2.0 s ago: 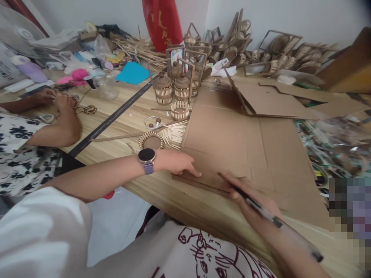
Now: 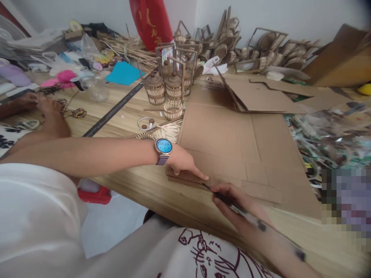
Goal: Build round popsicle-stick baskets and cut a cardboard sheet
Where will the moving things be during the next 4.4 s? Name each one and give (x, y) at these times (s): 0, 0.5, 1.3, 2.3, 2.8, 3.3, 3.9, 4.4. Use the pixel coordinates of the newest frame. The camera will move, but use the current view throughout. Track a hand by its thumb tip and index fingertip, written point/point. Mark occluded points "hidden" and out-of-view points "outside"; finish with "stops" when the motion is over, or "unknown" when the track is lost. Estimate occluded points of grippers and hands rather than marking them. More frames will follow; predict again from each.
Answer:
black and clear pen: (249, 218) (194, 187) (249, 198) (246, 199) (266, 205) (265, 145) (268, 119) (268, 119)
narrow cardboard strip: (223, 182) (225, 184) (221, 181) (222, 182) (222, 183) (230, 141) (236, 138) (236, 138)
large flat cardboard sheet: (237, 148) (237, 148) (237, 148) (237, 148) (237, 148) (237, 148) (237, 148) (246, 147)
left hand: (175, 170)/(204, 179) (178, 170)/(202, 183) (175, 171)/(205, 179) (174, 170)/(205, 179) (181, 162)/(203, 173) (185, 178)/(190, 170) (225, 199)/(234, 181) (243, 188)/(255, 183)
right hand: (216, 197)/(212, 193) (178, 180)/(176, 183) (221, 189)/(221, 195) (215, 187)/(212, 191) (248, 191)/(242, 189) (254, 139)/(257, 132) (306, 169)/(304, 170) (345, 191)/(319, 184)

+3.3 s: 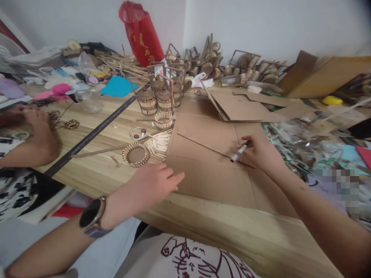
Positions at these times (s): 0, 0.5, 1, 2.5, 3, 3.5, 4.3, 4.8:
black and clear pen: (241, 151) (225, 135) stops
large flat cardboard sheet: (220, 154) (220, 154) (224, 153) (237, 138) (231, 138) (218, 150) (210, 153) (210, 153)
yellow and black utility knife: hidden hidden hidden hidden hidden (305, 155) (201, 184) (206, 182)
left hand: (174, 184)/(179, 176) (213, 204)/(221, 185) (227, 191)/(238, 186) (251, 168)/(261, 160) (247, 171)/(258, 163) (227, 186)/(239, 184) unknown
right hand: (237, 145)/(239, 139) (281, 172)/(281, 172) (313, 190)/(294, 185) unknown

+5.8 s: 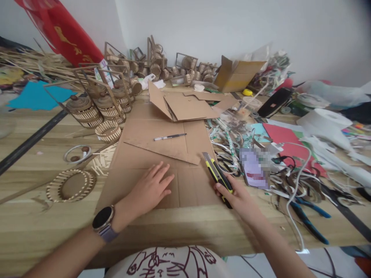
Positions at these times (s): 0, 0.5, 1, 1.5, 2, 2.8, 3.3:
yellow and black utility knife: (218, 179) (219, 169) (222, 147) (231, 151) (223, 179) (218, 185) (230, 192)
left hand: (169, 188)/(173, 176) (180, 195)/(184, 180) (180, 195)/(184, 180) (180, 195)/(184, 180) (180, 195)/(185, 180) (187, 193)/(197, 186) (192, 191)/(203, 190)
right hand: (214, 182)/(213, 176) (218, 171)/(216, 169) (220, 147)/(221, 148) (231, 152)/(229, 154) (221, 178)/(222, 183) (215, 182)/(214, 182) (221, 190)/(220, 190)

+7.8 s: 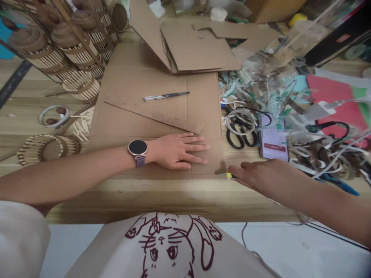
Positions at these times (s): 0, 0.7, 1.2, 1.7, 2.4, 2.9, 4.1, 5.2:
yellow and black utility knife: (235, 177) (245, 178) (254, 176) (214, 175) (234, 179) (262, 178) (222, 175) (263, 174)
right hand: (249, 173)/(231, 170) (243, 176)/(242, 174) (245, 175)/(250, 176) (214, 175)/(211, 169) (242, 175)/(232, 172) (266, 176)/(268, 179) (222, 174)/(221, 170) (260, 173)/(265, 175)

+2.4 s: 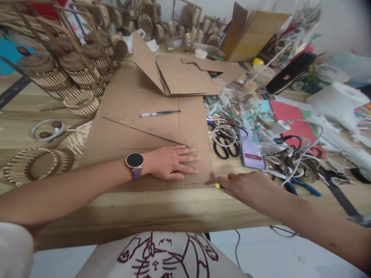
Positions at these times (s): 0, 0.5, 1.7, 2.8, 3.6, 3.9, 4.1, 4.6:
yellow and black utility knife: (223, 187) (246, 184) (213, 183) (247, 181) (185, 183) (185, 184) (183, 184) (182, 185)
right hand: (230, 183)/(221, 181) (249, 183)/(251, 185) (212, 182)/(211, 179) (244, 180)/(248, 181) (184, 185)/(188, 181) (186, 185)/(188, 182) (187, 182)/(185, 180) (193, 180)/(183, 179)

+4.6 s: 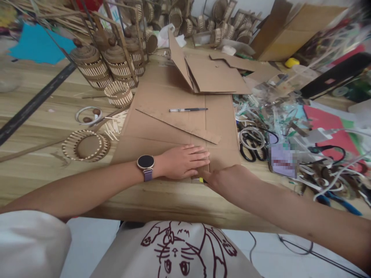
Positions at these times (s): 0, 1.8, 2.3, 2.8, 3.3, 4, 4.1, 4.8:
yellow and black utility knife: (205, 181) (234, 185) (254, 184) (202, 180) (199, 181) (195, 181) (193, 181) (203, 183)
right hand: (218, 178)/(206, 176) (245, 180)/(231, 177) (247, 184)/(247, 185) (202, 181)/(200, 177) (201, 182)/(201, 179) (208, 179)/(197, 175) (207, 180)/(197, 175) (224, 179)/(206, 179)

